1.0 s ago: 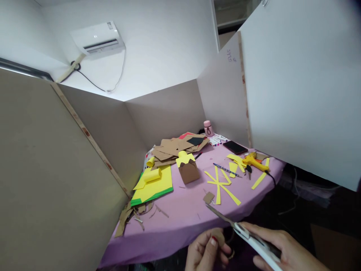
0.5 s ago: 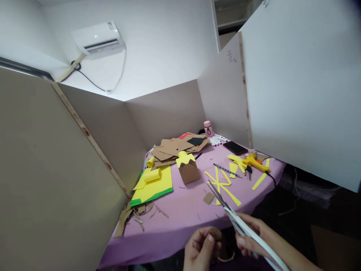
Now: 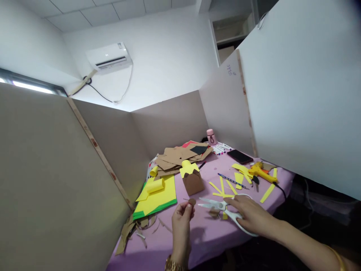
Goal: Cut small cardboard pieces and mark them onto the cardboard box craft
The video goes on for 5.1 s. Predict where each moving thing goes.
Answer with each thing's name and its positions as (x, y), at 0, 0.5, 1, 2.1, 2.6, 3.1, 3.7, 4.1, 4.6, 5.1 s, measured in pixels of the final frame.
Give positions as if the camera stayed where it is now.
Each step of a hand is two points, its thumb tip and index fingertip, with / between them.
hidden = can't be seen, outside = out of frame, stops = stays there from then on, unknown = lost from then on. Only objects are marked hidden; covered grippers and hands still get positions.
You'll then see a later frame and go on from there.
white-handled scissors: (223, 206) (226, 205) (226, 205) (226, 205) (226, 205) (223, 208) (223, 208) (244, 231) outside outside
small round cardboard piece: (192, 202) (212, 211) (223, 227) (227, 239) (229, 238) (217, 249) (207, 252) (210, 261) hidden hidden
left hand: (193, 202)/(191, 204) (212, 213)/(210, 216) (214, 223)/(217, 224) unknown
right hand: (234, 216)/(224, 203) (216, 208)/(219, 217) (224, 223)/(236, 238) (226, 235)/(232, 259) (229, 233)/(236, 252) (230, 215)/(228, 210) (229, 211)/(226, 206) (251, 251)/(239, 238) outside/(242, 268) outside/(242, 265)

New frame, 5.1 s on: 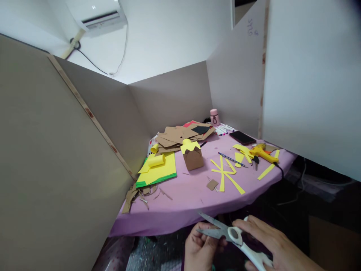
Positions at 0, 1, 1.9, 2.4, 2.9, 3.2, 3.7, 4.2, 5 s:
left hand: (219, 233)/(215, 236) (220, 232)/(216, 232) (221, 234)/(218, 234) (221, 234)/(219, 236) (225, 236)/(222, 242) stops
right hand: (251, 267)/(231, 226) (248, 263)/(230, 227) (257, 261)/(233, 230) (259, 260)/(235, 229) (262, 262)/(235, 230) (261, 260)/(235, 229) (264, 260)/(234, 229) (263, 258)/(236, 230) (266, 262)/(236, 230)

